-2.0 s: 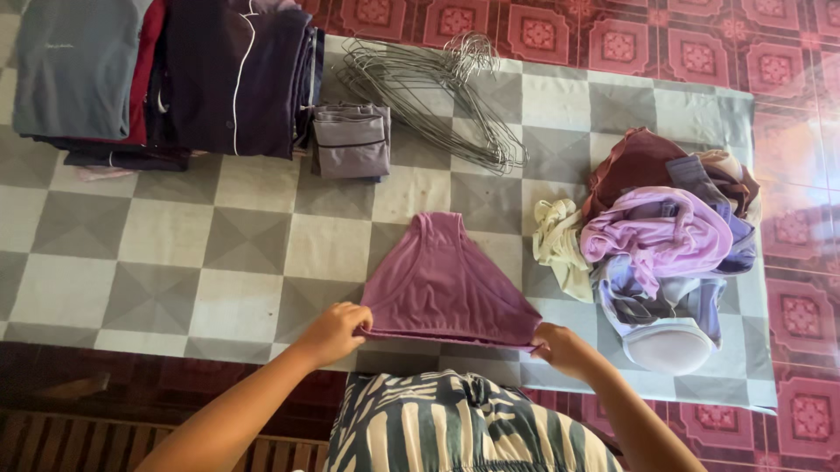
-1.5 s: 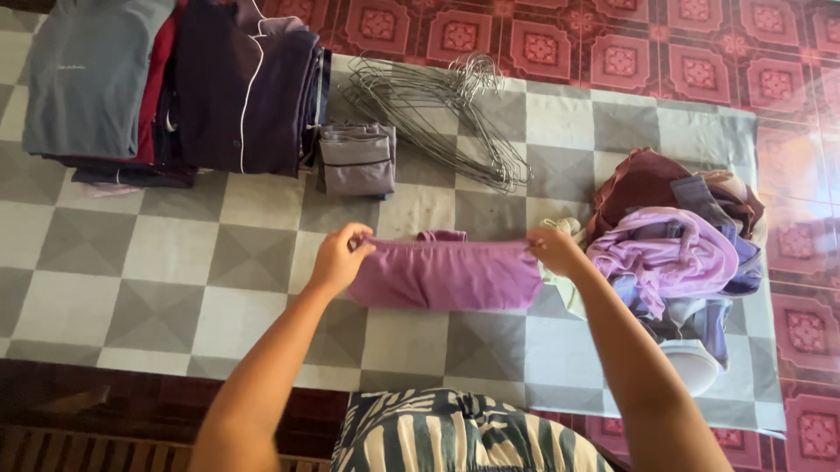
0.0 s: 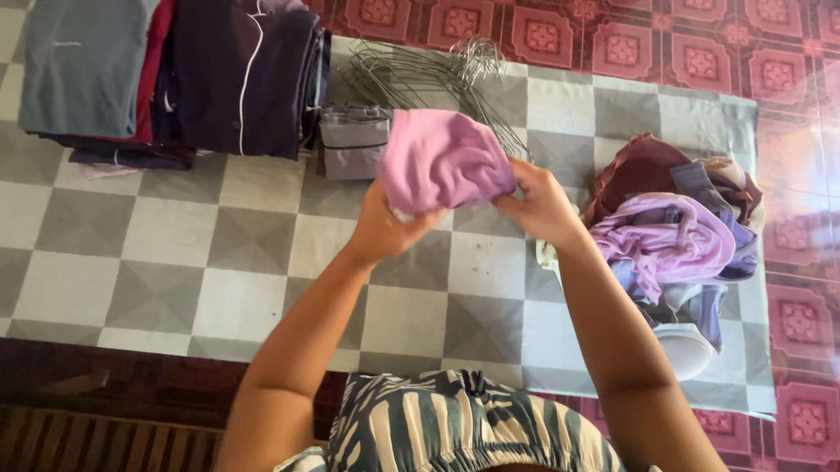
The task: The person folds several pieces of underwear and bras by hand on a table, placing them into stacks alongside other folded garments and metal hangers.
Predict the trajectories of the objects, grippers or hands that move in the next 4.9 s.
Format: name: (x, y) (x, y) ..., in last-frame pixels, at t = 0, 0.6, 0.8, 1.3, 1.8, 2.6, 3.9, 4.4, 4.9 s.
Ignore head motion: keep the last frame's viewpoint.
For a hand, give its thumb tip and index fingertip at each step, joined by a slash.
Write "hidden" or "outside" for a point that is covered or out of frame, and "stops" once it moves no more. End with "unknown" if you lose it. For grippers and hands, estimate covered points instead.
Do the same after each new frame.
mauve underwear: (444, 160) (429, 245) (428, 238) (430, 239) (430, 225) (460, 256) (289, 206) (298, 190) (343, 203)
left hand: (435, 215)/(429, 187) (408, 321)/(417, 296) (406, 286)/(404, 270) (408, 290)/(405, 267) (413, 274)/(398, 240) (428, 255)/(424, 248) (347, 257)/(320, 241) (365, 245)/(354, 210) (371, 239)/(354, 205)
right hand: (496, 200)/(486, 174) (449, 317)/(451, 291) (453, 282)/(448, 274) (444, 283)/(444, 275) (441, 291)/(438, 267) (479, 258)/(472, 258) (367, 218)/(373, 195) (364, 262)/(362, 223) (516, 244)/(535, 243)

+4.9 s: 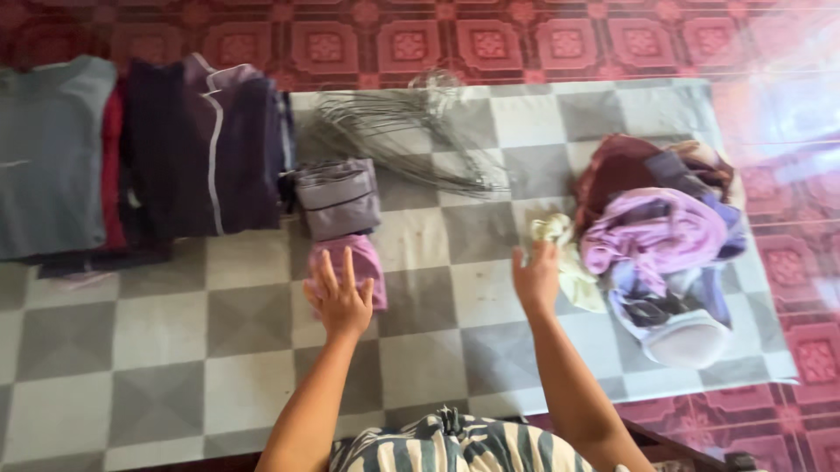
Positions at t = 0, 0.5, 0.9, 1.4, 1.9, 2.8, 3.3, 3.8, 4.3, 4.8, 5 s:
mauve underwear: (349, 266) (403, 294) stops
pale yellow underwear: (564, 256) (540, 238) (523, 288) (497, 271) (489, 312) (483, 274) (534, 278) (520, 280) (541, 310) (544, 320) (542, 318)
left hand: (373, 279)/(349, 250) (488, 280)/(478, 251) (488, 269)/(493, 259) (384, 271)/(378, 258) (438, 347)/(437, 347) (409, 281)/(405, 277) (413, 287)/(403, 282) (372, 285)/(362, 280) (355, 324)/(362, 334) (445, 259)/(450, 230) (484, 308)/(502, 291)
right hand: (516, 250)/(534, 244) (529, 262)/(534, 259) (573, 262)/(573, 262) (611, 228)/(596, 221) (549, 310)/(553, 307) (560, 282)/(543, 269) (689, 234)/(687, 231) (658, 255)/(657, 244) (698, 296)/(695, 277) (585, 246)/(586, 238) (576, 239)/(575, 232)

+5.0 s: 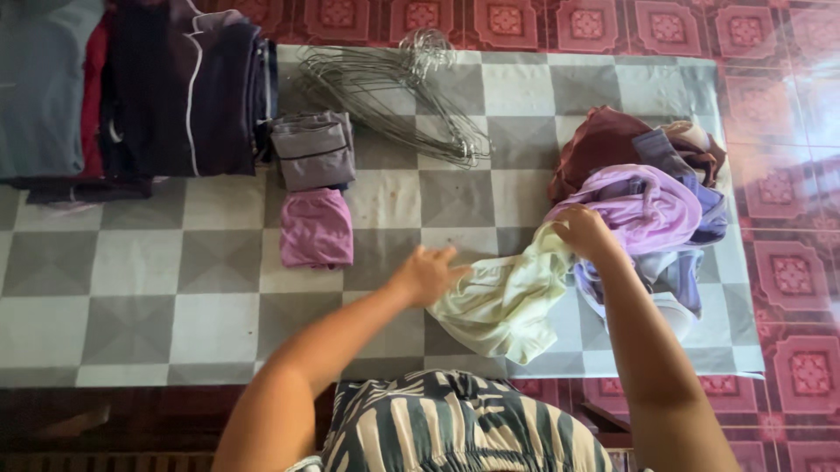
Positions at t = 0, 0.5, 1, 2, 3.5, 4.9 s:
pale yellow underwear: (509, 302) (488, 288) (472, 242) (445, 226) (436, 253) (426, 263)
left hand: (446, 284)/(467, 269) (401, 251)/(399, 251) (338, 241)/(329, 239) (369, 183)/(380, 184) (425, 285)/(425, 282) (366, 243)/(415, 221)
right hand: (553, 224)/(554, 218) (586, 238)/(588, 234) (608, 272)/(606, 256) (536, 203)/(537, 196) (467, 282)/(479, 257) (457, 251)/(433, 242)

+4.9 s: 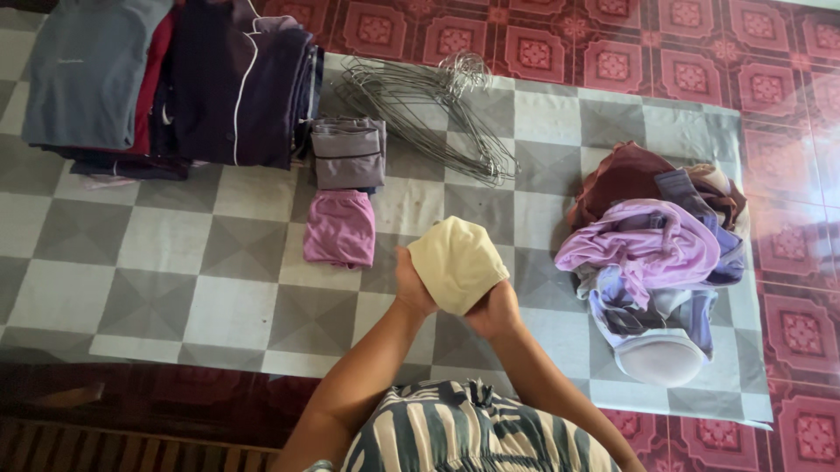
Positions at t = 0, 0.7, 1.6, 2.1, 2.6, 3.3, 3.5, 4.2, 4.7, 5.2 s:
pale yellow underwear: (457, 265) (422, 263) (323, 224) (298, 205) (320, 205) (366, 212) (375, 226) stops
light pink underwear: (639, 244) (639, 244) (639, 244) (639, 244) (639, 244) (639, 244) (629, 245) (551, 265) (510, 250) (466, 292)
left hand: (399, 241)/(447, 226) (366, 252)/(421, 233) (346, 260)/(320, 255) (332, 270)/(304, 250) (355, 243)/(343, 212) (366, 237)/(341, 212) (449, 248)/(443, 226) (506, 257)/(514, 240) (418, 250)/(407, 213) (426, 281)/(436, 287)
right hand: (487, 258)/(464, 247) (484, 262)/(458, 255) (346, 212)/(354, 203) (342, 202)/(334, 182) (347, 265)/(353, 216) (585, 253)/(599, 244) (651, 246)/(669, 240) (555, 252)/(558, 245) (614, 232)/(606, 230) (523, 341)/(517, 331)

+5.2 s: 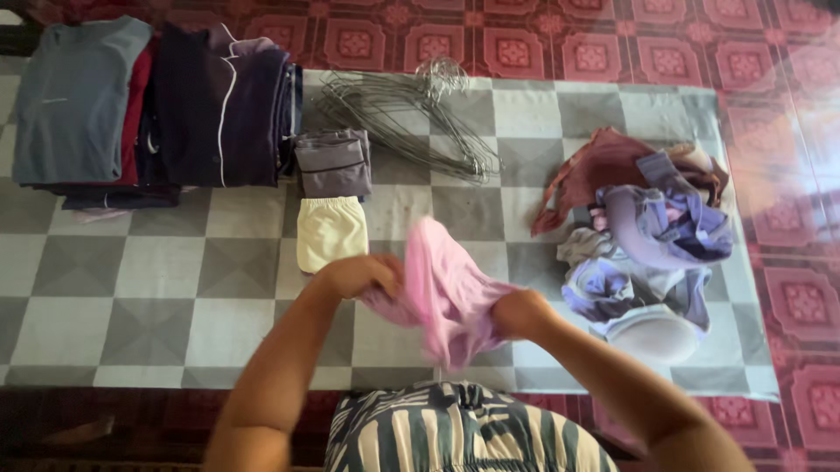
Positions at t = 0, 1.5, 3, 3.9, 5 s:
light pink underwear: (444, 294) (476, 282) (463, 223) (442, 259) (463, 274)
left hand: (394, 285)/(406, 291) (399, 256)/(397, 263) (352, 229)/(350, 227) (378, 209)/(376, 210) (338, 258)/(342, 254)
right hand: (510, 339)/(503, 329) (526, 269)/(544, 277) (589, 263)/(600, 250) (527, 227)/(532, 214) (614, 307)/(615, 294)

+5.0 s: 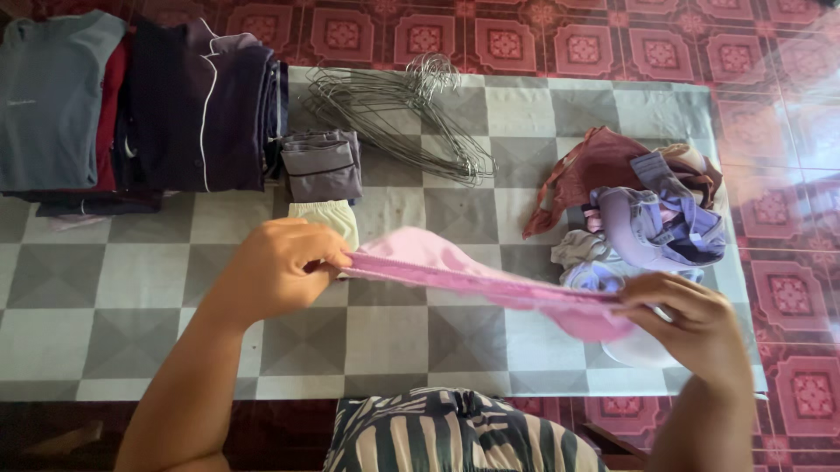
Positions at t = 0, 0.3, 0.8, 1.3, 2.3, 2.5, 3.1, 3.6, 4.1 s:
light pink underwear: (466, 279) (481, 276) (451, 241) (445, 265) (442, 270) (439, 271) (443, 267) (466, 255) (446, 256)
left hand: (335, 267)/(339, 264) (359, 193)/(377, 148) (389, 194)/(396, 195) (375, 296)/(383, 293) (424, 306)/(435, 294) (424, 305)/(433, 292) (436, 297)/(443, 287) (449, 305)/(454, 272) (389, 251)/(440, 239)
right hand: (621, 310)/(622, 297) (607, 229)/(614, 207) (532, 215)/(533, 210) (522, 308)/(519, 301) (468, 309)/(467, 292) (456, 315)/(463, 280) (482, 283)/(498, 264) (508, 252)/(494, 240) (470, 255)/(450, 247)

